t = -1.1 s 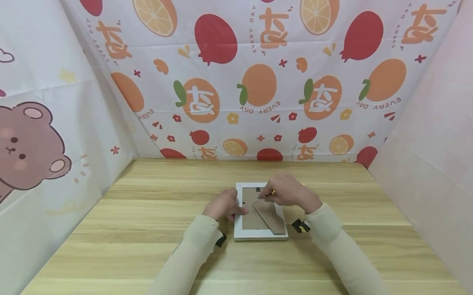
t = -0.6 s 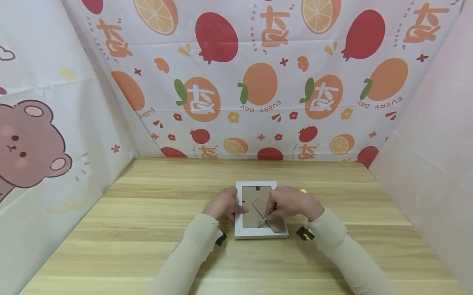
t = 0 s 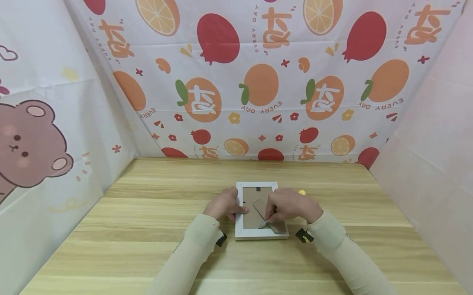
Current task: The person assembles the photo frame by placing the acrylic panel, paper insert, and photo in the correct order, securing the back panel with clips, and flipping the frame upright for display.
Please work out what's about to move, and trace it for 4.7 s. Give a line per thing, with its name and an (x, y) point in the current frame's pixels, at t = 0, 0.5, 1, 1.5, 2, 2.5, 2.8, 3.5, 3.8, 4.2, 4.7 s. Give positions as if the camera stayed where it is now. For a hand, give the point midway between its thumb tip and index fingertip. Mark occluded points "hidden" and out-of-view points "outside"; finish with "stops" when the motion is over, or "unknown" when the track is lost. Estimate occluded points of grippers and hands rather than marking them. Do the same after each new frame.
yellow utility knife: (281, 210) (281, 210) (281, 209) (280, 209) (280, 209) (282, 207) (286, 199) (304, 189) (312, 193) (315, 199) (315, 201)
right hand: (256, 223) (256, 224) (257, 222) (256, 223) (256, 223) (256, 220) (257, 210) (286, 190) (292, 191) (298, 192) (300, 193)

